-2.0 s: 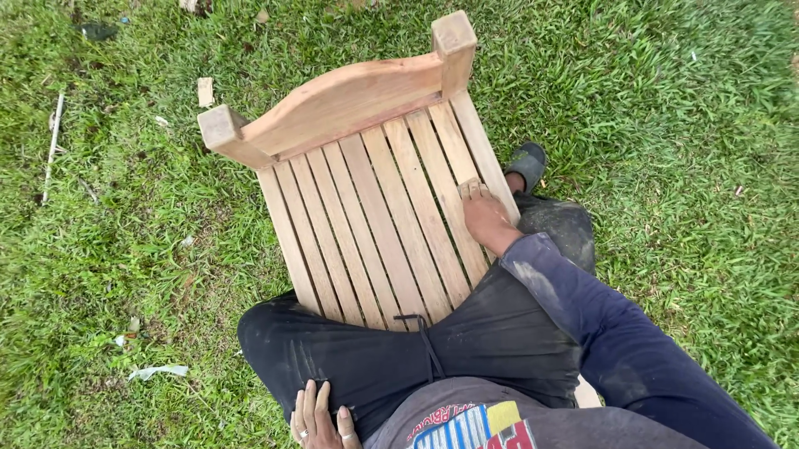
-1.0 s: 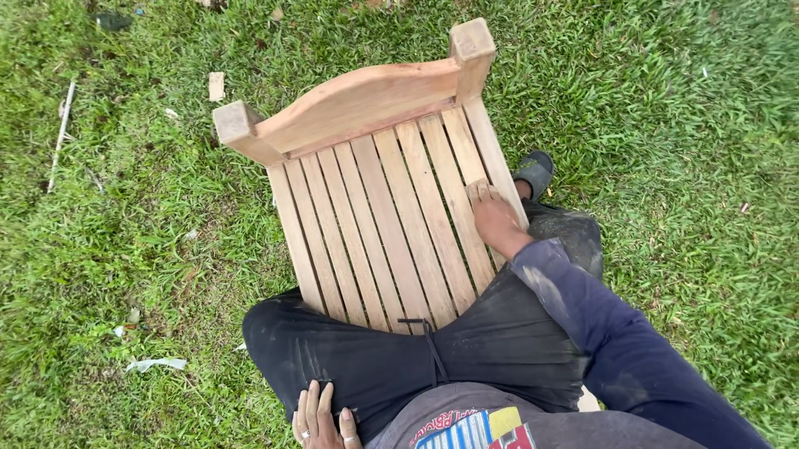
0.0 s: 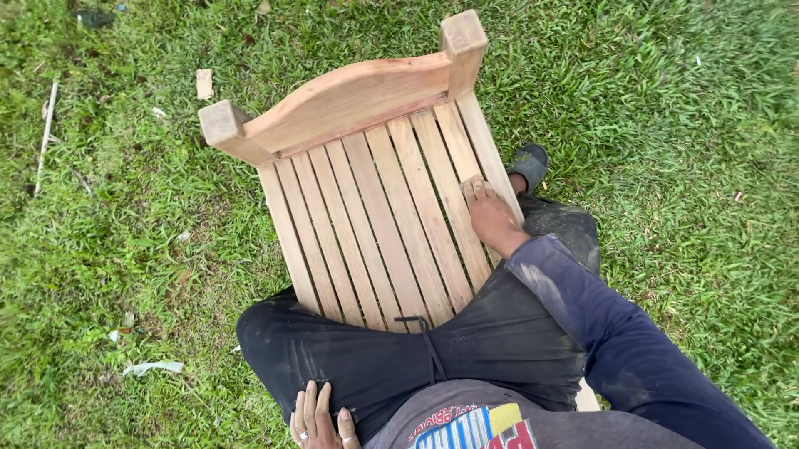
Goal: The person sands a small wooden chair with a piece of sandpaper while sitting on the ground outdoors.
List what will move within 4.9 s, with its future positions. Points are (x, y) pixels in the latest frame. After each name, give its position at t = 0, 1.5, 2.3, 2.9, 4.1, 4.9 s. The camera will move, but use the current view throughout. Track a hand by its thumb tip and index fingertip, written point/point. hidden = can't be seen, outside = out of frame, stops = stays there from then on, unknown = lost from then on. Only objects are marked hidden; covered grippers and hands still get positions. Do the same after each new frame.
small piece of sandpaper: (473, 188) (457, 118) (460, 136) (476, 182) (465, 206) (441, 148)
right hand: (477, 206)/(471, 183) (456, 138)/(454, 126) (461, 153)/(457, 138) (478, 201)/(473, 179) (470, 225)/(462, 199) (445, 170)/(441, 155)

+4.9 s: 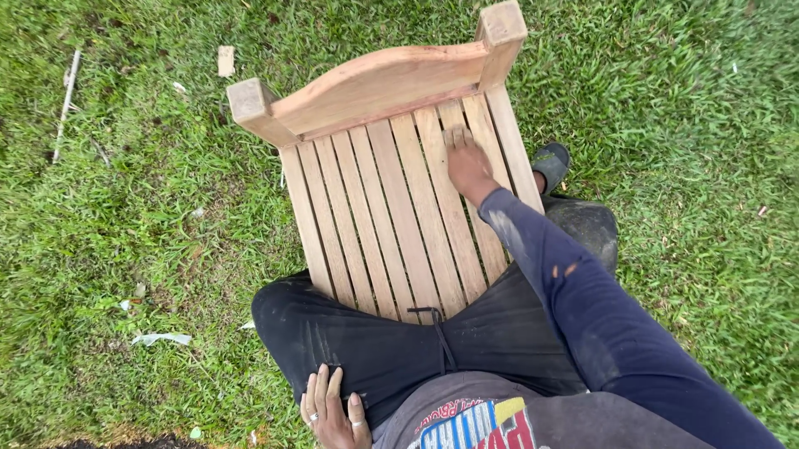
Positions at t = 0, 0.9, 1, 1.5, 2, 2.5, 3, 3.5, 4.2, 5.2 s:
small piece of sandpaper: (456, 136) (482, 260) (475, 275) (453, 291) (437, 269) (436, 260) outside (159, 89) (233, 115) (197, 100)
left hand: (353, 395)/(336, 373) (445, 295)/(431, 273) (467, 284)/(460, 269) (443, 290)/(441, 298) (449, 285)/(451, 280) (434, 274)/(435, 281) outside/(48, 178) (162, 113)/(167, 128) (220, 142)/(217, 151) (198, 128)/(200, 142)
right hand: (458, 159)/(454, 144) (503, 255)/(489, 252) (494, 268)/(478, 267) (466, 281)/(467, 290) (460, 276)/(455, 282) (454, 291)/(455, 297) (459, 286)/(459, 290) (457, 282)/(456, 286) stops

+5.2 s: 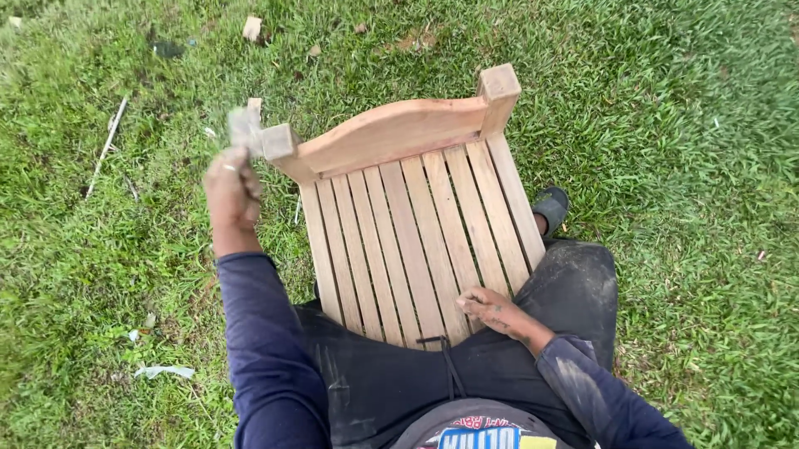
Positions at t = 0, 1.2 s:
small piece of sandpaper: (245, 128) (178, 82)
left hand: (243, 151)/(242, 162) (191, 110)/(195, 118)

